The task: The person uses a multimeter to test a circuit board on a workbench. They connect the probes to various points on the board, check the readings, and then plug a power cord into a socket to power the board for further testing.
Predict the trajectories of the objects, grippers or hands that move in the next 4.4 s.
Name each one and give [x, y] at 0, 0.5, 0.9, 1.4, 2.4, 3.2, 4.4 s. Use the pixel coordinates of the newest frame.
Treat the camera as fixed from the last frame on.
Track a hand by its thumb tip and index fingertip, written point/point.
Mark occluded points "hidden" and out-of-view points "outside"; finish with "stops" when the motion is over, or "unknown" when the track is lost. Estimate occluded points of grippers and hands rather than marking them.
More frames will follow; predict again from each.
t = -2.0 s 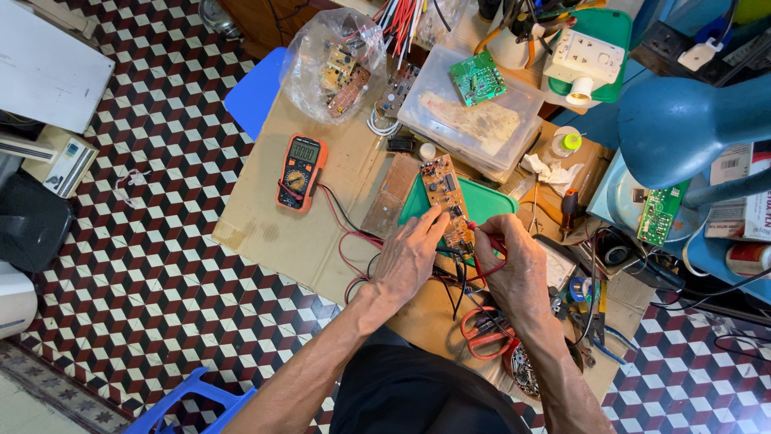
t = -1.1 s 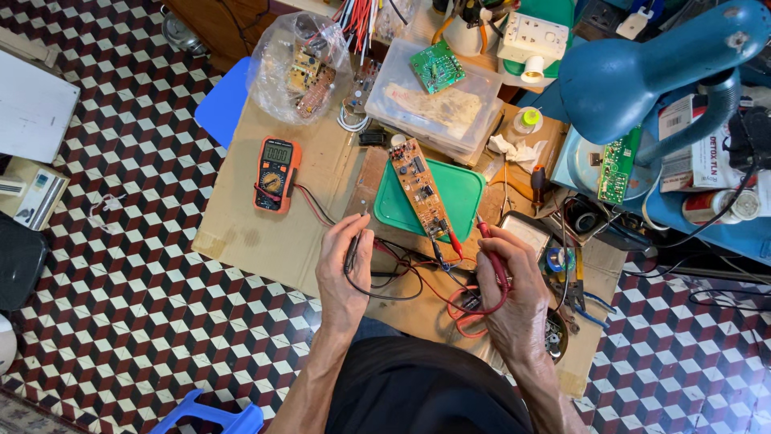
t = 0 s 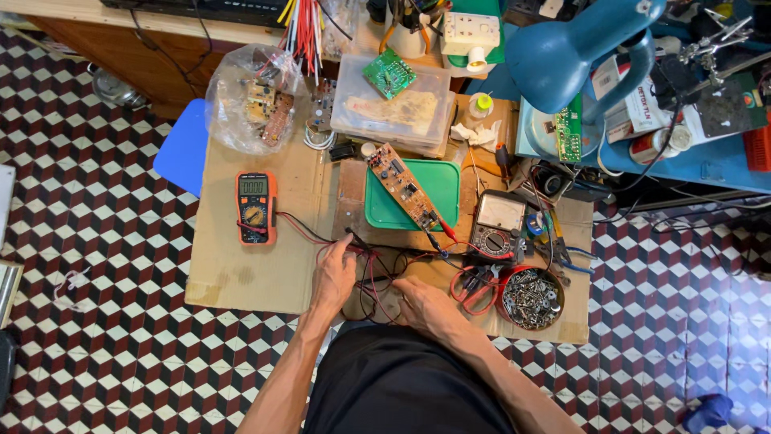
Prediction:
long orange circuit board with green underside: [402, 187] [402, 187] [402, 187] [416, 192] [413, 185] [414, 181] [427, 174]
black multimeter probe: [359, 242] [412, 251] stops
black alligator clip lead: [432, 240] [432, 240] [432, 240] [432, 240] [432, 240] [432, 240] [458, 227]
red alligator clip lead: [448, 230] [448, 230] [454, 232] [461, 232] [462, 222] [468, 216] hidden
left hand: [351, 253]/[350, 234] [373, 239]/[373, 243] [387, 236]/[379, 237] [396, 228]/[387, 227] [405, 207]/[407, 217] [406, 210]/[411, 218] [409, 197]/[416, 198]
right hand: [403, 300]/[396, 284] [478, 251]/[473, 254] [462, 241]/[464, 237] [466, 243]/[467, 233] [469, 230]/[463, 226] [475, 239]/[485, 229] [465, 226]/[460, 229]

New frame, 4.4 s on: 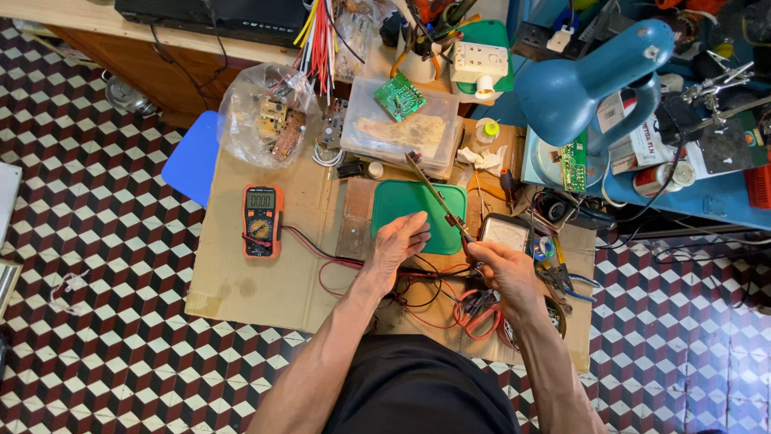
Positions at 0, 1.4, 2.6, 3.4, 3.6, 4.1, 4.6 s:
long orange circuit board with green underside: [437, 195] [433, 189] [428, 195] [427, 195] [427, 195] [420, 191] [423, 189]
black alligator clip lead: [467, 248] [472, 235] [480, 233] stops
red alligator clip lead: hidden [466, 245] [474, 228] stops
left hand: [420, 217]/[425, 218] [450, 197]/[443, 217] [447, 202]/[442, 215] [447, 201]/[441, 214] [446, 202]/[441, 215] [443, 202]/[434, 208] [441, 203]/[441, 204]
right hand: [474, 248]/[468, 250] [475, 240]/[472, 243] [473, 237]/[483, 234] stops

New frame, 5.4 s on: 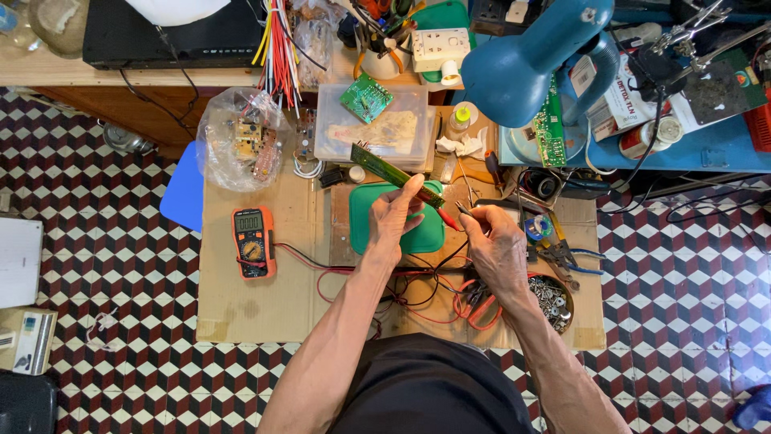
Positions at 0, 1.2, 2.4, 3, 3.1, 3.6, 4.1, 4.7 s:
long orange circuit board with green underside: [396, 175] [409, 152] [404, 172] [398, 179] stops
black alligator clip lead: [464, 211] [480, 193] [463, 204] [461, 209] [461, 209] [460, 211] stops
left hand: [417, 183]/[415, 193] [439, 154]/[431, 177] [427, 189]/[421, 181] [417, 192]/[415, 184] [416, 192]/[415, 184] [418, 193]/[417, 188] stops
right hand: [465, 218]/[472, 217] [481, 193]/[482, 197] [466, 213]/[474, 211] [464, 219]/[472, 212] [463, 218]/[471, 211] [459, 219]/[467, 211] stops

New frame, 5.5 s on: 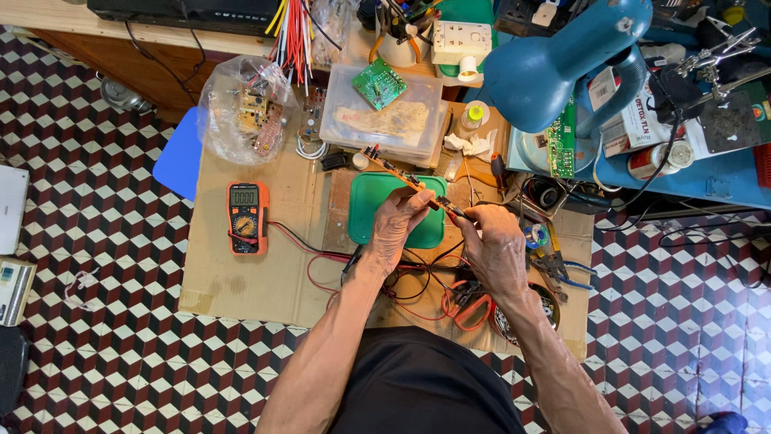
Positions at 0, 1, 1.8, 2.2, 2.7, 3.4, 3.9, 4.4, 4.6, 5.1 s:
left hand: [426, 195]/[421, 190] [422, 193]/[419, 190] [413, 192]/[421, 188] [406, 190]/[419, 187] [398, 191]/[413, 181] [406, 198]/[416, 182] stops
right hand: [459, 221]/[468, 216] [464, 221]/[472, 215] [469, 217]/[476, 212] [469, 220]/[475, 216] [457, 228]/[461, 221] [449, 228]/[456, 225] stops

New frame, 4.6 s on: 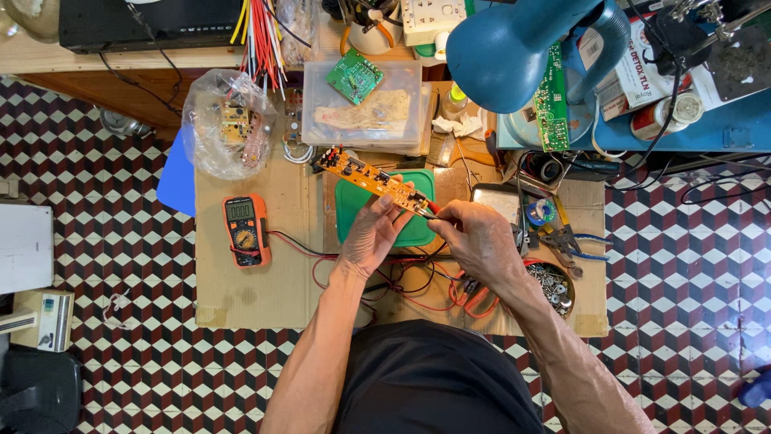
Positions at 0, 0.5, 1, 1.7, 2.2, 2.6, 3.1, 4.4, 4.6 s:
long orange circuit board with green underside: [376, 181] [376, 181] [377, 181] [375, 181] [378, 181] [378, 181] [378, 182] [346, 197] [343, 200]
black alligator clip lead: [430, 217] [430, 217] [431, 217] [434, 219] [431, 219] [430, 219] [429, 220] [379, 268] [379, 268]
left hand: [386, 200]/[399, 179] [387, 200]/[399, 180] [388, 200]/[399, 180] [387, 201]/[400, 179] [389, 201]/[398, 179] [390, 201]/[398, 179] [390, 200]/[399, 180] [351, 224]/[369, 199] [348, 228]/[370, 204]
right hand: [432, 225]/[440, 220] [432, 225]/[439, 220] [433, 225]/[441, 217] [438, 228]/[445, 220] [435, 228]/[443, 224] [434, 227]/[443, 224] [434, 229]/[442, 224] [485, 261]/[481, 252] [476, 266]/[473, 258]

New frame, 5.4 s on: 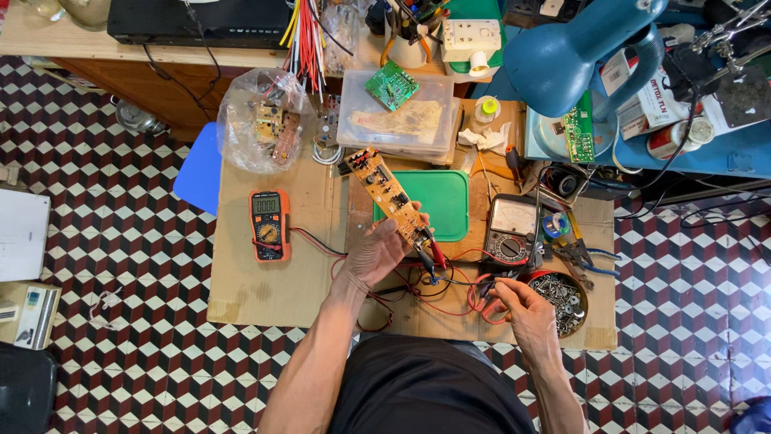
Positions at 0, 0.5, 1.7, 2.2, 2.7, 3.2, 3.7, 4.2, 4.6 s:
long orange circuit board with green underside: [388, 195] [395, 195] [425, 194] [418, 195] [420, 193] [421, 194] [417, 195] stops
black alligator clip lead: [425, 259] [425, 259] [486, 239] [463, 237] [464, 236] [463, 238] [447, 245] stops
left hand: [393, 223]/[413, 205] [405, 220]/[420, 203] [439, 206]/[445, 212] [379, 239]/[375, 249] [417, 223]/[414, 207] [417, 223]/[419, 201] [412, 223]/[416, 205] [406, 227]/[418, 205] [402, 224]/[418, 204]
right hand: [501, 286]/[497, 281] [509, 283]/[503, 276] [500, 269]/[488, 260] [484, 270]/[481, 260] [477, 273]/[477, 258] [478, 272]/[478, 261] [462, 284]/[457, 277] [493, 240]/[493, 236] [435, 203]/[460, 169]

